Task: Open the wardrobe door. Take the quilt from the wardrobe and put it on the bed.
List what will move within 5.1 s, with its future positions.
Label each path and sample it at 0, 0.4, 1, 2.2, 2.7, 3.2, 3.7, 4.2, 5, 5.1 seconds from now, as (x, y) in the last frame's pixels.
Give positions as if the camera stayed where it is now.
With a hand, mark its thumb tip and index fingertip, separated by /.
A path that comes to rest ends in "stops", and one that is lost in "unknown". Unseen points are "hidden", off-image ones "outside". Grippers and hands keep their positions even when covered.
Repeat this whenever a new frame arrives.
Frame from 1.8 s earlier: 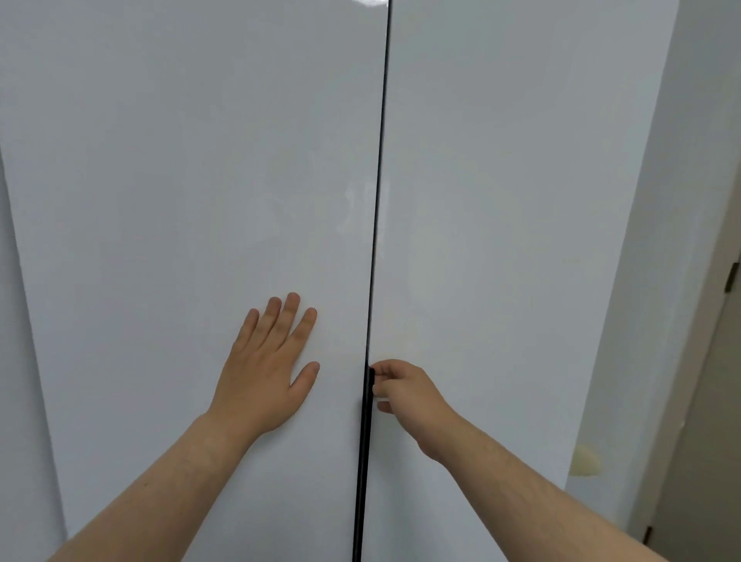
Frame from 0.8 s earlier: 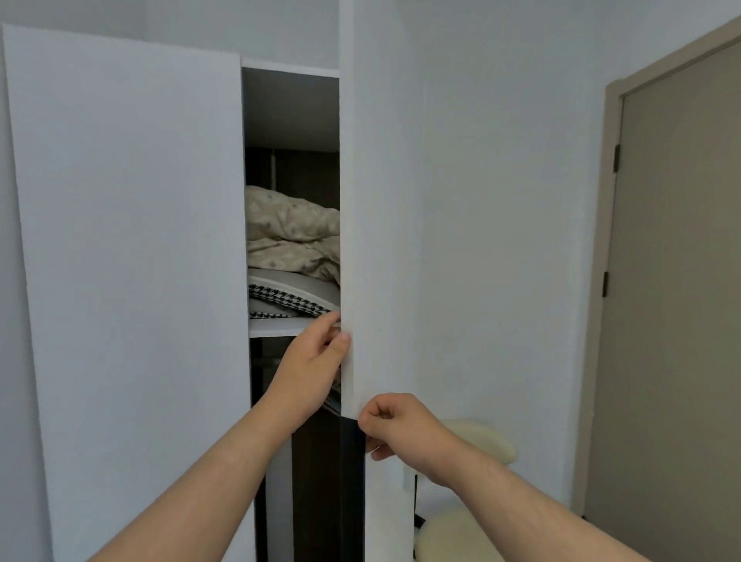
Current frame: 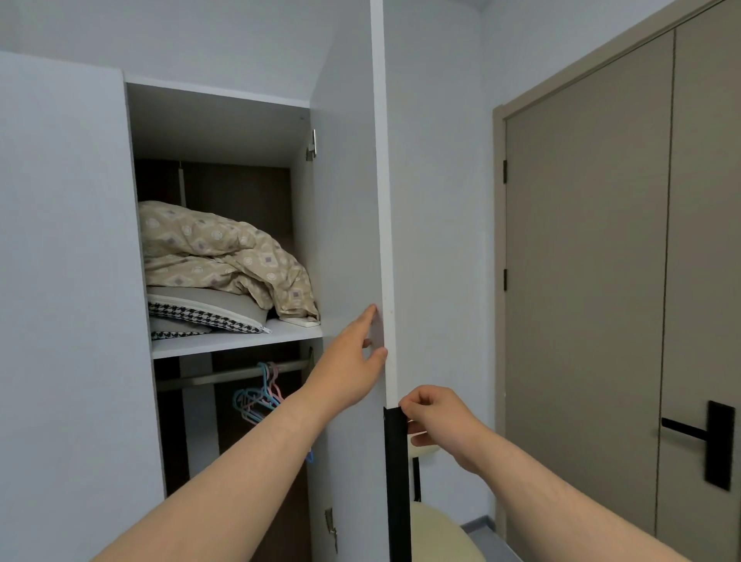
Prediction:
white wardrobe door with black handle: (353, 324) (361, 319) (377, 203) stops
plain white wardrobe door: (70, 336) (70, 336) (70, 336) outside outside outside outside outside stops
left hand: (387, 345)/(376, 299) (269, 339)/(249, 297) (113, 329)/(78, 298) (58, 364)/(11, 319) outside outside outside outside (179, 217)/(160, 197) (186, 212)/(171, 190)
right hand: (405, 406)/(400, 414) (359, 345)/(372, 301) (182, 350)/(186, 319) (190, 283)/(164, 287) outside outside outside (64, 250)/(51, 250) (256, 246)/(278, 239) (258, 242)/(281, 237)

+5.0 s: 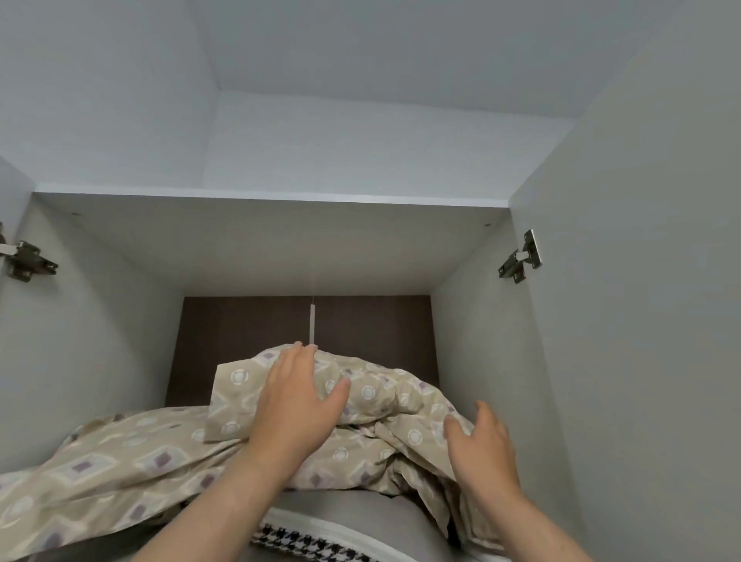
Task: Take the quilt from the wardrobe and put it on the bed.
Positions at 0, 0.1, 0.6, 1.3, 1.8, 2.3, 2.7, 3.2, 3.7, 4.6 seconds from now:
beige patterned quilt: (359, 400) (359, 400) (356, 404) (333, 374) (269, 389) outside hidden hidden hidden hidden
left hand: (344, 375)/(315, 341) (346, 362)/(325, 329) (331, 363)/(284, 359) (270, 358)/(265, 361) (152, 395)/(133, 405) outside unknown
right hand: (450, 417)/(477, 401) (442, 407)/(472, 394) (409, 392)/(432, 398) (390, 374)/(415, 383) (330, 374)/(382, 379) unknown

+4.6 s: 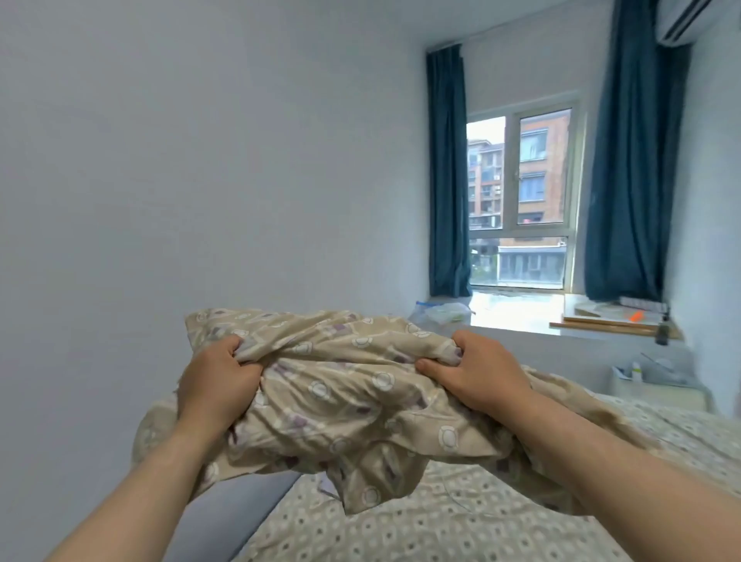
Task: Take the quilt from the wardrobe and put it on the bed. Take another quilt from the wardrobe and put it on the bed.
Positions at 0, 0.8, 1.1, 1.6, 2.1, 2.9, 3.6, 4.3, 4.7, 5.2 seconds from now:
beige patterned quilt: (347, 400) (446, 555) (455, 551) (472, 542) hidden hidden hidden hidden hidden hidden
left hand: (247, 368)/(240, 373) (408, 517)/(393, 522) unknown
right hand: (418, 363)/(457, 364) outside unknown

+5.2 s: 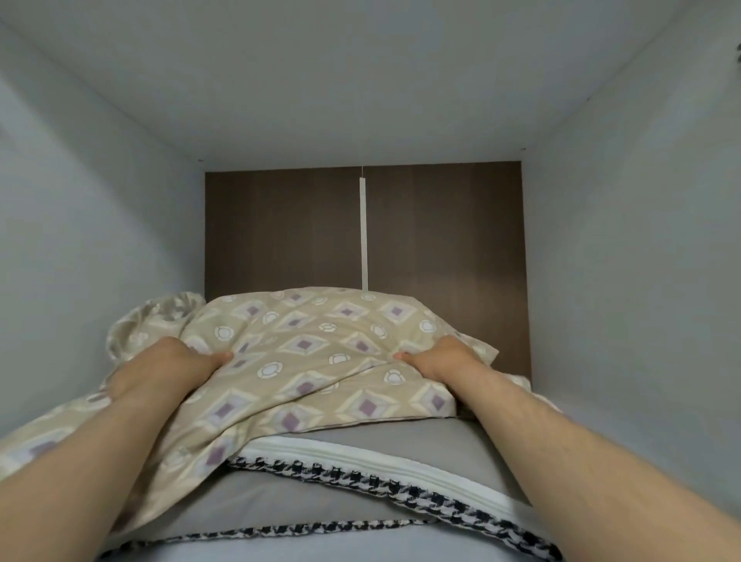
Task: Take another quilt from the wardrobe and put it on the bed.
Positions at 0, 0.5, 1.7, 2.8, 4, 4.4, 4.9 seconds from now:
left hand: (238, 346)/(189, 366) (170, 278)/(135, 306) unknown
right hand: (391, 353)/(424, 362) (434, 265)/(464, 259) unknown

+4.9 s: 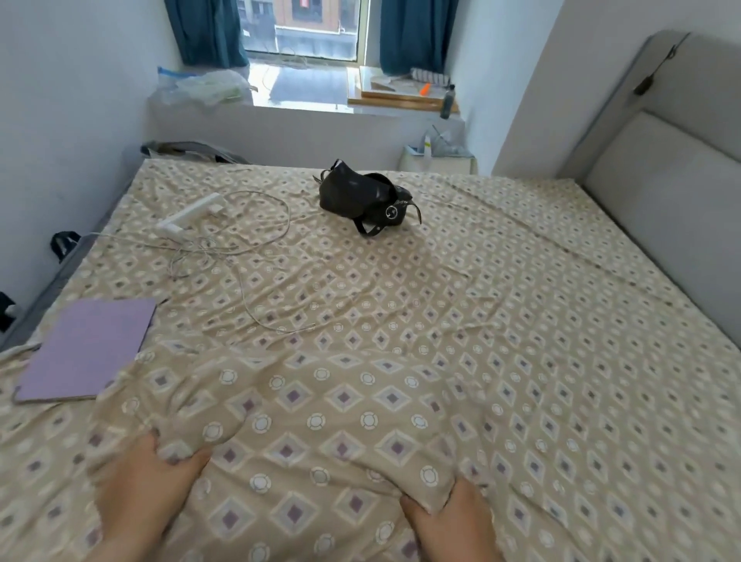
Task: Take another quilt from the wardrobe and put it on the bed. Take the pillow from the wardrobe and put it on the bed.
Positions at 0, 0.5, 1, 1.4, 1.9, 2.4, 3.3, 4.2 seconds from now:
beige patterned quilt: (301, 463) (505, 400) stops
left hand: (217, 443)/(173, 444) (434, 107)/(431, 101) unknown
right hand: (401, 496)/(437, 465) outside unknown

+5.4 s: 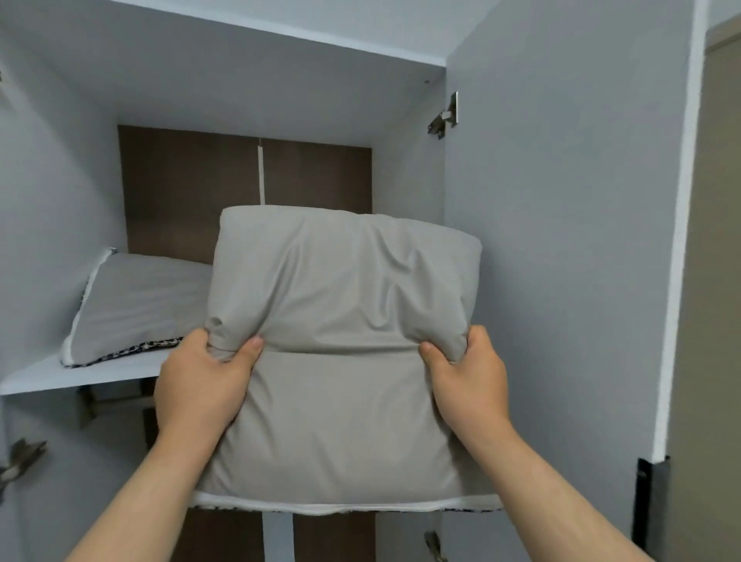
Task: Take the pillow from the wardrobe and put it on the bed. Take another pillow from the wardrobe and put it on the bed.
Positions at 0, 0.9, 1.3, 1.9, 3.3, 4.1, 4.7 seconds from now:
left hand: (257, 334)/(231, 354) outside unknown

